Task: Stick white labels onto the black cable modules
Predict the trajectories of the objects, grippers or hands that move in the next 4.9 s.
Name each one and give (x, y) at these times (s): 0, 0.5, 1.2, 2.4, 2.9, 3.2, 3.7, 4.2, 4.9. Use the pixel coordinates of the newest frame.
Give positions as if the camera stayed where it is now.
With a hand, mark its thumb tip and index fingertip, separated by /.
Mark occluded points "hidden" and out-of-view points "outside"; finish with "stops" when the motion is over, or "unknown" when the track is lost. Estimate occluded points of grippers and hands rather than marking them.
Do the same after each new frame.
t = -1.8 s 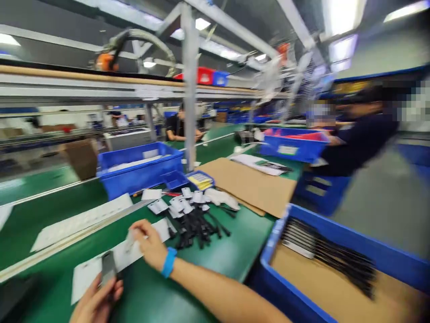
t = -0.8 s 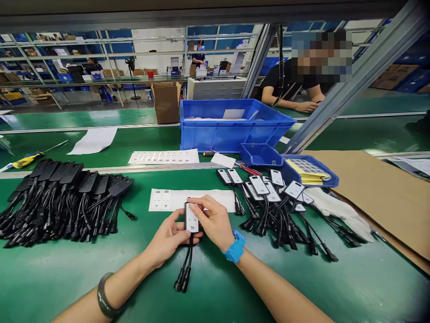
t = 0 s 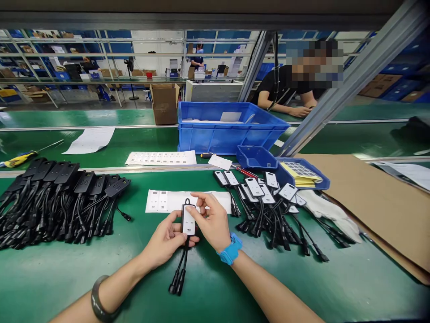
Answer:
black cable module: (188, 224) (180, 221) (193, 193) hidden hidden hidden hidden hidden hidden
white label: (189, 221) (180, 216) (191, 189) hidden hidden hidden hidden hidden hidden
black cable module: hidden hidden hidden hidden hidden hidden (172, 218) (185, 220) (186, 222)
white label: hidden hidden hidden hidden hidden (189, 186) (191, 207) (188, 216) (188, 219)
left hand: (193, 232)/(190, 216) (175, 213)/(183, 208) (181, 213)/(183, 196) unknown
right hand: (190, 206)/(192, 195) (171, 242)/(177, 197) (193, 200)/(191, 179) (176, 209)/(180, 207) unknown

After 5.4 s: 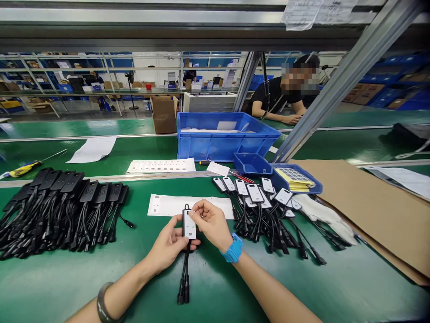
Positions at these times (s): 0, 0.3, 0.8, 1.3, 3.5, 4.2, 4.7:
black cable module: (189, 228) (187, 228) (179, 222) (186, 208) hidden hidden hidden
white label: (190, 224) (188, 225) (179, 218) (185, 205) hidden hidden hidden
white label: (156, 205) (156, 205) (156, 205) (156, 205) (180, 187) (194, 150) (207, 118)
white label backing strip: (191, 206) (191, 206) (191, 206) (191, 206) (205, 205) (189, 134) hidden
left hand: (194, 235)/(189, 220) (192, 235)/(188, 221) (178, 216)/(182, 210) (177, 210)/(178, 200) unknown
right hand: (190, 212)/(193, 213) (188, 212)/(192, 202) (178, 230)/(176, 202) (183, 216)/(187, 187) (182, 213)/(180, 184) (201, 148)/(205, 135) (213, 110)/(208, 121)

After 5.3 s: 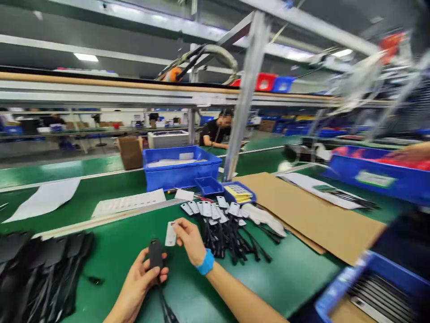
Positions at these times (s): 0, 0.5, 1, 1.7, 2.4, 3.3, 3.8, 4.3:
black cable module: (156, 257) (163, 262) (164, 265) (166, 267) (158, 266) (154, 251) (159, 259) (164, 268)
white label: (171, 234) (162, 252) (161, 260) (164, 261) (156, 261) hidden hidden hidden
bunch of labelled cable modules: hidden hidden hidden hidden hidden (197, 203) (183, 216) (181, 259)
left hand: (163, 265)/(156, 248) (165, 275)/(162, 252) (166, 274)/(165, 252) (167, 271)/(166, 253) (151, 257)/(158, 249) unknown
right hand: (172, 224)/(170, 229) (162, 246)/(159, 243) (161, 252)/(158, 239) (164, 251)/(164, 238) (151, 286)/(152, 247) (182, 214)/(186, 199) (174, 228)/(175, 215) (196, 259)/(197, 244)

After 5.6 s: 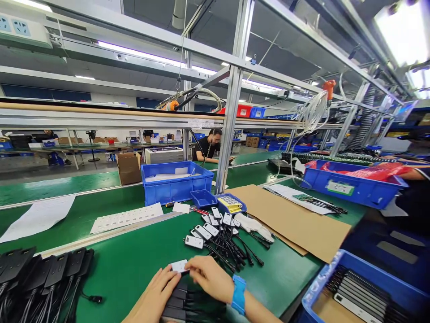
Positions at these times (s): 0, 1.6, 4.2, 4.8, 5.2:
bunch of labelled cable modules: (178, 301) (185, 270) outside stops
bunch of labelled cable modules: (196, 240) (196, 240) (192, 246) (183, 291) (171, 300)
labelled black cable module: hidden hidden (196, 238) (162, 260) (162, 260)
right hand: (195, 273)/(184, 271) (179, 260)/(181, 258) (193, 261)/(198, 232) (207, 289)/(200, 287) (186, 276)/(184, 273)

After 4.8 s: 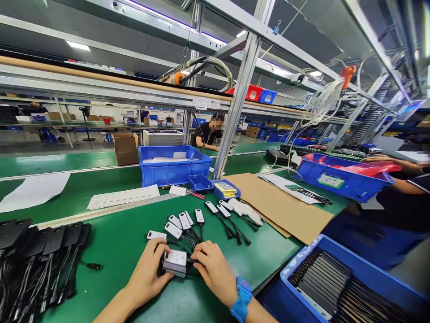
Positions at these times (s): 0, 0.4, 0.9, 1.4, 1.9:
bunch of labelled cable modules: (175, 263) (164, 270) (164, 271) (166, 268) (168, 273)
labelled black cable module: (157, 236) (157, 236) (161, 249) (166, 245) (168, 258)
labelled black cable module: (173, 230) (173, 230) (173, 230) (172, 238) (172, 246)
left hand: (169, 273)/(173, 253) (161, 275)/(170, 259) (158, 276)/(169, 250) (157, 276)/(172, 249) (168, 287)/(172, 242)
right hand: (197, 261)/(191, 260) (179, 251)/(177, 248) (188, 268)/(181, 263) (185, 251)/(182, 248) (187, 251)/(182, 244)

